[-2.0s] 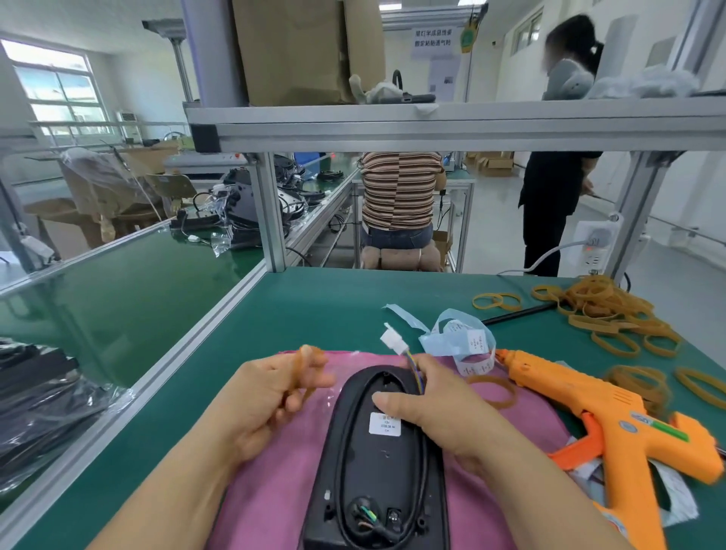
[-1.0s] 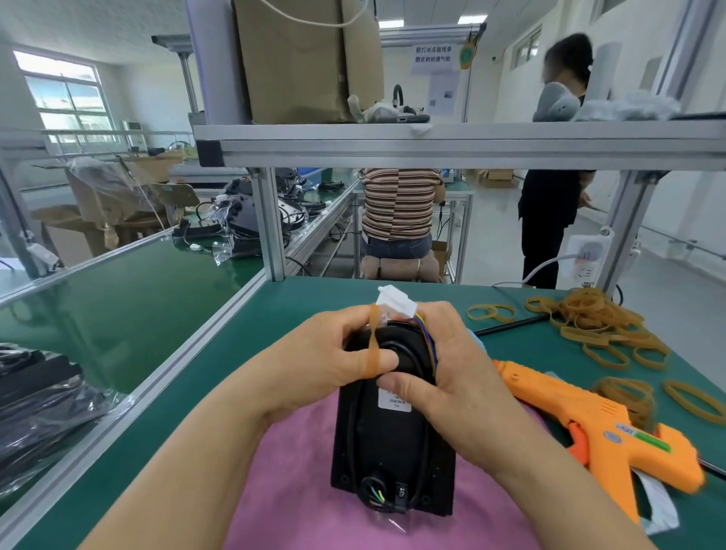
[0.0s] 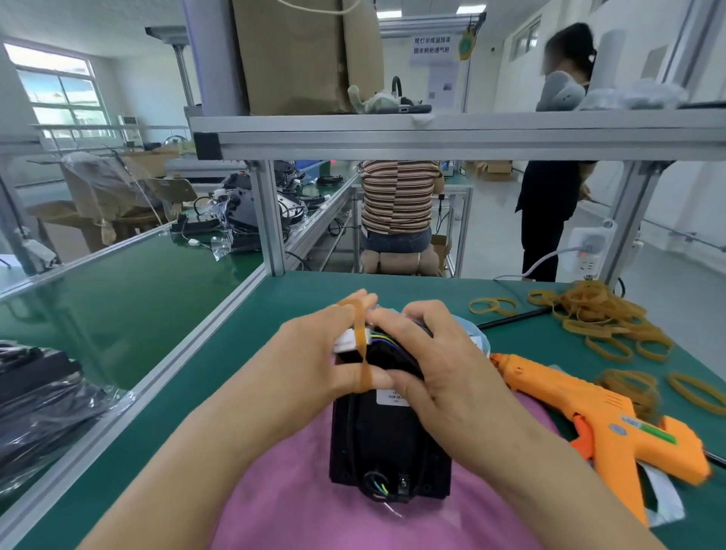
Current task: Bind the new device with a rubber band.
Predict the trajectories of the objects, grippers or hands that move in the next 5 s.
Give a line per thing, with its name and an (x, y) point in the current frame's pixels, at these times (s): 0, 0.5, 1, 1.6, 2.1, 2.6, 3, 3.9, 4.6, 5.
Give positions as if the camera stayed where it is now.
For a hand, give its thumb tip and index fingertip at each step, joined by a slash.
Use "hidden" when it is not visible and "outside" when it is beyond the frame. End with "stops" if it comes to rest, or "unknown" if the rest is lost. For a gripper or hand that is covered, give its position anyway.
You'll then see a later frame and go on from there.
black and red tail light with cable: (389, 417) (393, 417) (388, 421) (376, 425) (379, 425) (379, 431) (392, 423) (409, 426) (399, 420) (397, 421)
tan rubber band: (361, 340) (367, 344) (369, 350) (360, 323) (348, 337) (373, 355) (415, 397) (436, 410) (421, 403) (387, 386)
left hand: (396, 379)/(387, 293) (394, 380)/(400, 335) (394, 383)/(397, 336) (376, 377)/(382, 360) (378, 377)/(379, 364) (368, 397)/(394, 319) (393, 403)/(407, 335) (399, 419)/(404, 340) (392, 400)/(401, 328) (347, 343)/(366, 315)
right hand: (379, 372)/(359, 307) (360, 320)/(376, 331) (362, 323)/(365, 340) (340, 337)/(365, 311) (354, 371)/(338, 334) (377, 409)/(364, 399) (446, 344)/(467, 370) (462, 372)/(468, 389) (353, 426)/(382, 308) (386, 388)/(388, 316)

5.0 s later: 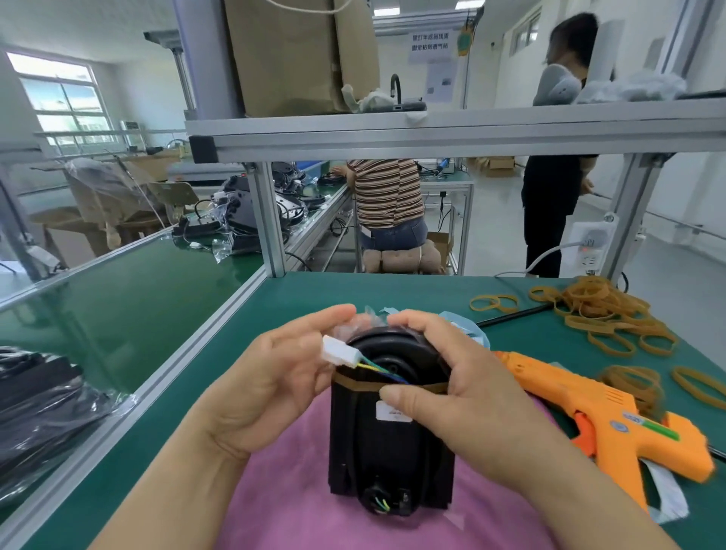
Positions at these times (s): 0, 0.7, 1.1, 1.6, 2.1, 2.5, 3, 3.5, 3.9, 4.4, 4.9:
black and red tail light with cable: (390, 422) (425, 436) (378, 416) (385, 461) (396, 467) (396, 467) (391, 455) (400, 368) (380, 411) (390, 411) (378, 416)
tan rubber band: (380, 387) (414, 346) (378, 493) (383, 496) (396, 507) (396, 507) (390, 506) (422, 449) (383, 492) (392, 489) (381, 485)
tan rubber band: (493, 403) (493, 403) (493, 403) (476, 394) (410, 379) (386, 389) (305, 346) (259, 313) (317, 350) (344, 342) (332, 311)
left hand: (339, 345)/(361, 315) (394, 410)/(407, 360) (369, 361)/(353, 386) (373, 398)/(372, 417) (385, 303)/(406, 319) (381, 344)/(372, 365) (304, 361)/(324, 320) (291, 327)/(314, 281) (367, 393)/(357, 273) (389, 388)/(390, 296) (370, 385)/(370, 279)
right hand: (380, 388)/(382, 316) (411, 331)/(384, 346) (509, 347)/(499, 355) (493, 403)/(486, 411) (415, 363)/(412, 363) (409, 360)/(403, 360) (400, 395)/(413, 405) (412, 331)/(406, 307) (398, 385)/(394, 342) (365, 311)/(376, 309) (333, 339)/(347, 345)

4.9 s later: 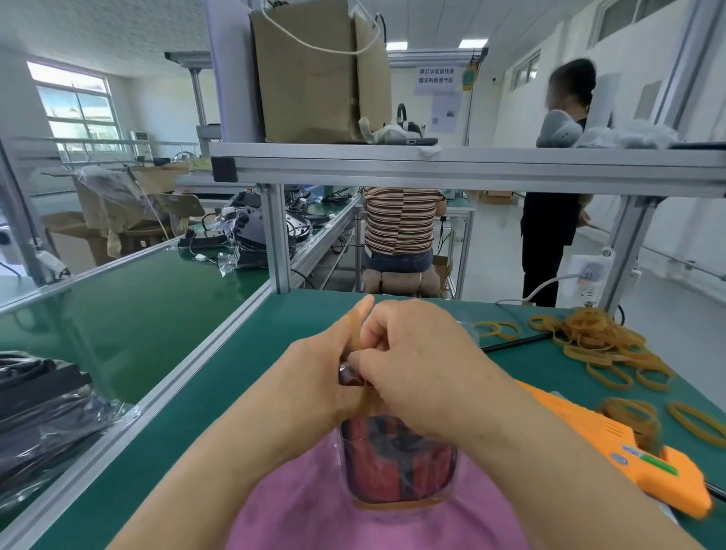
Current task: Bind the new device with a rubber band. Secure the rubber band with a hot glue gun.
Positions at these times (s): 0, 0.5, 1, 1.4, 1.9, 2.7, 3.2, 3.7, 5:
black and red tail light with cable: (397, 437) (403, 432) (417, 433) (438, 443) (412, 435) (416, 438) (409, 383) (407, 434) (406, 440)
tan rubber band: (399, 504) (402, 506) (414, 510) (426, 515) (412, 512) (412, 513) (404, 433) (398, 379) (395, 379)
tan rubber band: (361, 335) (407, 404) (443, 404) (452, 424) (418, 410) (413, 426) (446, 354) (416, 424) (390, 433)
left hand: (384, 406)/(385, 302) (400, 402)/(399, 315) (403, 413)/(414, 339) (432, 422)/(437, 338) (386, 413)/(378, 332) (351, 351)/(380, 360) (387, 416)/(391, 361) (383, 493)/(387, 432) (352, 434)/(362, 445)
right hand: (350, 359)/(363, 365) (434, 353)/(424, 270) (486, 344)/(478, 304) (463, 387)/(438, 362) (455, 394)/(462, 389) (458, 391)/(456, 388) (455, 356)/(453, 350) (450, 432)/(446, 428) unknown

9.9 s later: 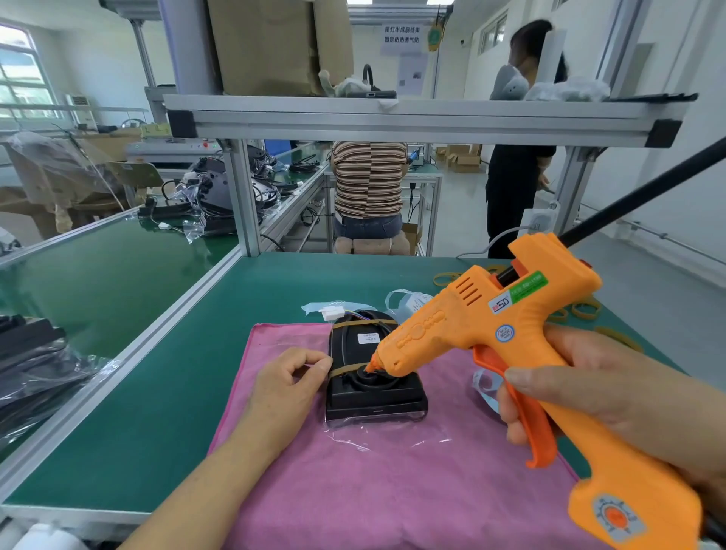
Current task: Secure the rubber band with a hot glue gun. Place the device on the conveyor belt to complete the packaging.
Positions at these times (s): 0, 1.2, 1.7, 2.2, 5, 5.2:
black and red tail light with cable: (373, 367) (373, 367) (373, 367) (373, 367) (257, 304) (149, 300)
tan rubber band: (363, 323) (363, 323) (363, 323) (363, 323) (242, 247) (126, 226)
tan rubber band: (352, 367) (352, 367) (352, 367) (352, 367) (232, 305) (99, 297)
orange hot glue gun: hidden hidden (575, 360) (551, 364) hidden hidden

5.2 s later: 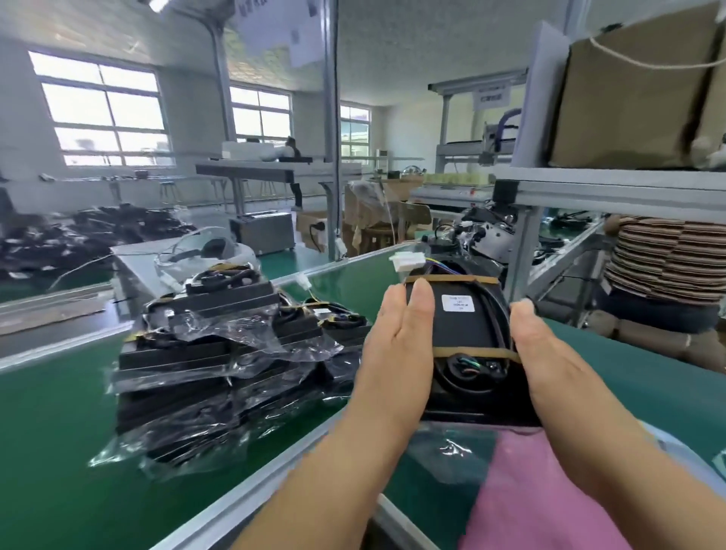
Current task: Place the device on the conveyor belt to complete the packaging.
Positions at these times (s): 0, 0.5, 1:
black and red tail light with cable: (467, 349) (358, 265) (347, 287)
tan rubber band: (454, 278) (347, 223) hidden
tan rubber band: (474, 353) (362, 257) hidden
left hand: (430, 276)/(419, 273) (318, 196)/(327, 222) (321, 245)/(310, 264)
right hand: (516, 318)/(488, 314) (380, 205)/(376, 237) (354, 241)/(356, 270)

